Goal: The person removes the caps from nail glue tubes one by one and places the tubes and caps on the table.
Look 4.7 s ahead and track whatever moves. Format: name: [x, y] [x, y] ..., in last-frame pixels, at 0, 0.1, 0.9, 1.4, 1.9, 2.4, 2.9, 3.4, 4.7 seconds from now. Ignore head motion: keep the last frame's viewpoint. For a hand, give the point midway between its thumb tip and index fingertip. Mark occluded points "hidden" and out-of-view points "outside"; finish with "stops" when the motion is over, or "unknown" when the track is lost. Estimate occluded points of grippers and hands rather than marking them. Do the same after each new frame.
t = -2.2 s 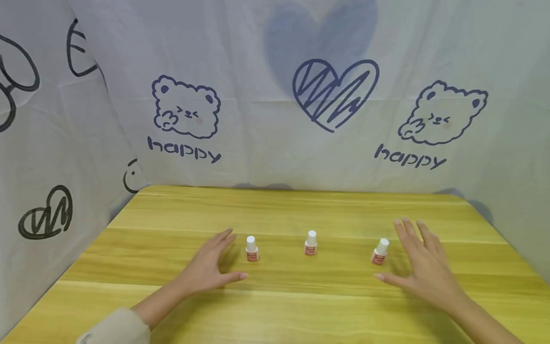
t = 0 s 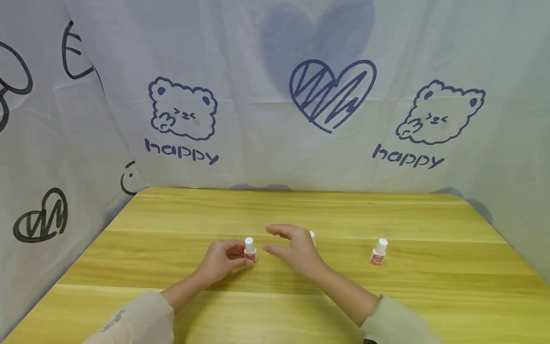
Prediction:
right hand: [263, 234] [259, 234] [248, 236] [245, 239] stops

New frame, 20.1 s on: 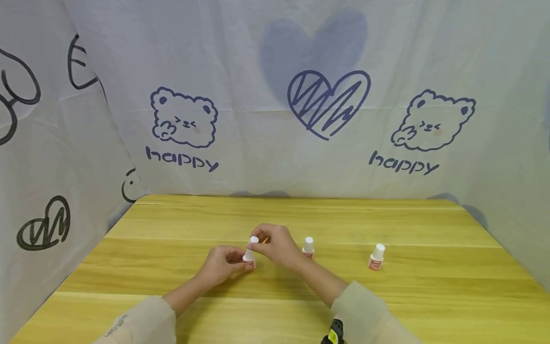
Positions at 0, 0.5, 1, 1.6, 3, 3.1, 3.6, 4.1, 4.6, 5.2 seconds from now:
white nail glue brush cap: [253, 242] [257, 244] [260, 246] [265, 253] [273, 258] [272, 259] [269, 262] stops
right hand: [249, 239] [253, 241] [257, 244] [260, 252] [270, 256] [270, 257] [266, 259] stops

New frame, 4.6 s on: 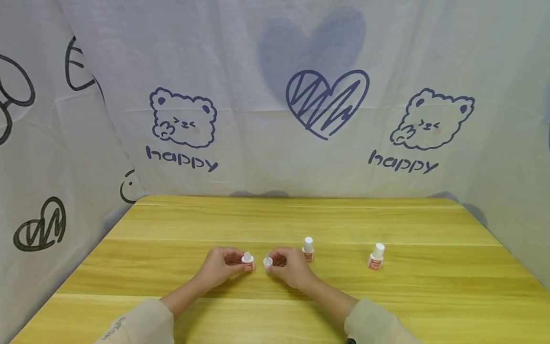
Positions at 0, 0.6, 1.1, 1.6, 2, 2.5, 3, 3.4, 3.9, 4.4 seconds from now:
right hand: [265, 261] [265, 262] [265, 262] [265, 262] [272, 261] [283, 243] [297, 232] [305, 229] [310, 229] [308, 232]

